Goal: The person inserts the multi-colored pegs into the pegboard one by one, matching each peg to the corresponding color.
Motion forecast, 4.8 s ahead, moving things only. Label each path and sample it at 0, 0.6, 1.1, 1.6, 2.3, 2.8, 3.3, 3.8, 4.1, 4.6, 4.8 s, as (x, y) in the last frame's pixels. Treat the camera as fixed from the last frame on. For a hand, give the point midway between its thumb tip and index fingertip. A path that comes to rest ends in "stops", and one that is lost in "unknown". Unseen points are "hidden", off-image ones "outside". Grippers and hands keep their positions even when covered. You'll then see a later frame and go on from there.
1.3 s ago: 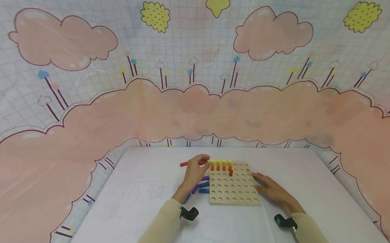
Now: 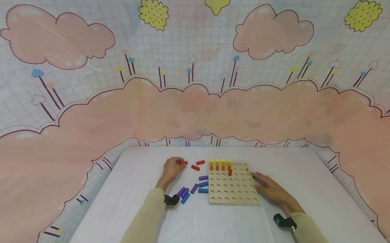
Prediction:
red peg: (183, 163) (181, 162) (181, 162) (186, 160) (200, 166) (212, 168) (220, 170) (223, 169) (223, 170) stops
left hand: (180, 163) (179, 163) (179, 162) (185, 161) (198, 167) (210, 169) (218, 170) stops

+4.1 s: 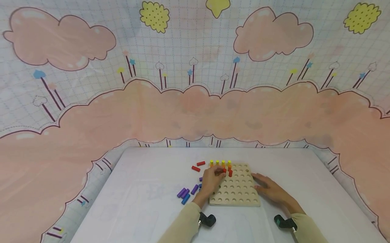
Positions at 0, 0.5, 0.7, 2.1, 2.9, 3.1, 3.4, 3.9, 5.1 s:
red peg: (196, 169) (196, 169) (196, 169) (196, 169) (196, 171) (197, 170) (196, 168) (194, 167) (213, 171)
left hand: (221, 171) (221, 173) (218, 172) (191, 165) (190, 171) (190, 171) (189, 169) (189, 166) (211, 170)

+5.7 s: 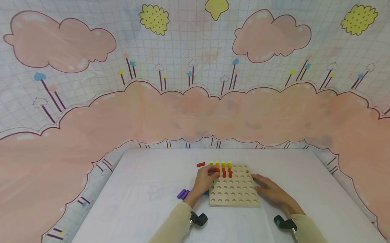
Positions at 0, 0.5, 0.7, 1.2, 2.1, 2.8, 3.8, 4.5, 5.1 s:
red peg: (200, 164) (200, 164) (200, 164) (200, 164) (200, 164) (201, 164) (196, 162) (194, 159) (196, 162)
left hand: (214, 170) (215, 171) (215, 172) (215, 174) (198, 159) (196, 161) (192, 163) (192, 159) (195, 163)

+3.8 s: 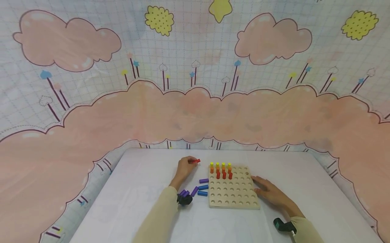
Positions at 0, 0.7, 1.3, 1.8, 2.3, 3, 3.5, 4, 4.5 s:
red peg: (196, 161) (195, 159) (197, 162) (203, 166) (210, 170) (212, 173) stops
left hand: (193, 162) (192, 159) (196, 162) (202, 167) (207, 171) (210, 174) (208, 174) (205, 170) (191, 172)

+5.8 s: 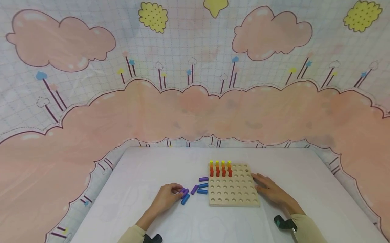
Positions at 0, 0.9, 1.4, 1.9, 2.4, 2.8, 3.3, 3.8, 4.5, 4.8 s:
purple peg: (182, 190) (180, 184) (191, 178) (208, 173) (219, 172) (224, 174) (229, 174) (231, 176) (231, 178) (231, 179)
left hand: (180, 191) (177, 185) (189, 178) (206, 174) (216, 173) (221, 175) (226, 175) (228, 177) (228, 178) (224, 175)

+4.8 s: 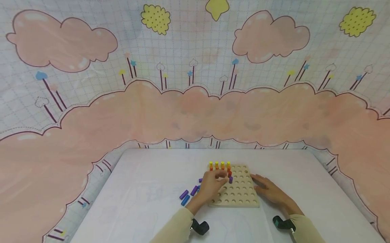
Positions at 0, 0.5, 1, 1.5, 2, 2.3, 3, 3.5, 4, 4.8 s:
purple peg: (200, 180) (200, 180) (200, 180) (204, 180) (202, 179) (198, 174) (199, 168) (208, 169) (217, 172) (223, 175)
left hand: (223, 176) (208, 170) (199, 173) (202, 177) (200, 178) (196, 173) (197, 168) (206, 169) (215, 172) (220, 176)

